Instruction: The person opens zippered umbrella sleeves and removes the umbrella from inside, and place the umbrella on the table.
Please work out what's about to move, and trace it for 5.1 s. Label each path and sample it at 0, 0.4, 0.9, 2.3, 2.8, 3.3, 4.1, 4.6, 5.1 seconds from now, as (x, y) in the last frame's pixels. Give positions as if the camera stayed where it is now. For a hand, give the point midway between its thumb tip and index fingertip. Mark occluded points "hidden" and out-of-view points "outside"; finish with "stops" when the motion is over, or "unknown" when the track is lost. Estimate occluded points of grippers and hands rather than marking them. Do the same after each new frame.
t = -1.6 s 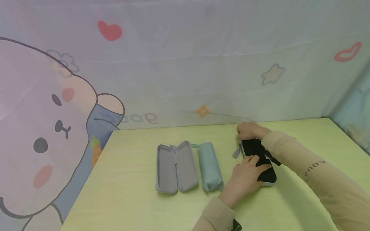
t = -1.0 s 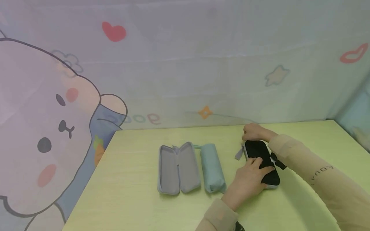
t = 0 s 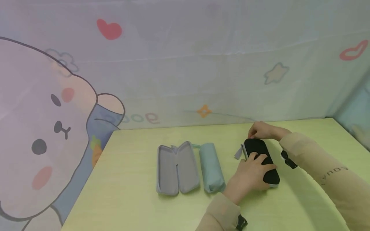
right hand: (244, 137) (245, 137) (246, 137) (249, 137) (249, 137) (250, 137) (252, 138) stops

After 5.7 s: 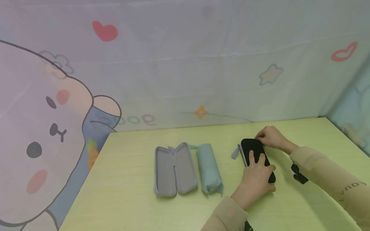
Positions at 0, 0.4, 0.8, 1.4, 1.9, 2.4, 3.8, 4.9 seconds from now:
left hand: (268, 175) (269, 175) (268, 175) (267, 176) (268, 175) (270, 174) (260, 167) (260, 166)

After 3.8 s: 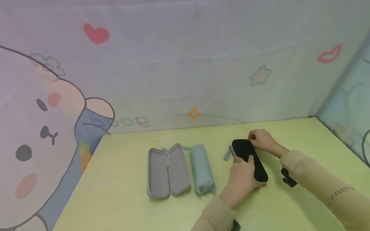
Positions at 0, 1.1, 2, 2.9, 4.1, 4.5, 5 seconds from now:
right hand: (244, 139) (245, 140) (246, 141) (249, 146) (251, 150) stops

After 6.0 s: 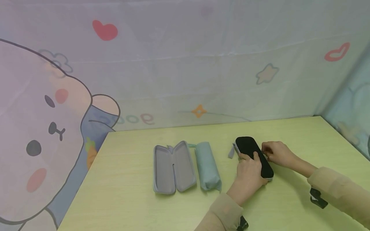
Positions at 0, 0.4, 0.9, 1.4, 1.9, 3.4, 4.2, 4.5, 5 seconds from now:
right hand: (259, 151) (260, 152) (260, 153) (261, 155) (262, 157) (264, 160) (266, 162) stops

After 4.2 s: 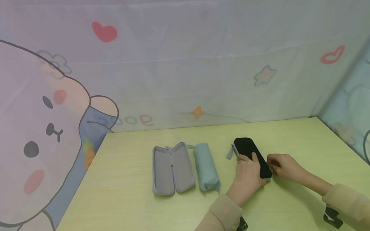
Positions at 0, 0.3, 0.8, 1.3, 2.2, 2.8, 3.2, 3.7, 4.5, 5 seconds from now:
right hand: (264, 163) (264, 164) (265, 166) (265, 167) (267, 168) stops

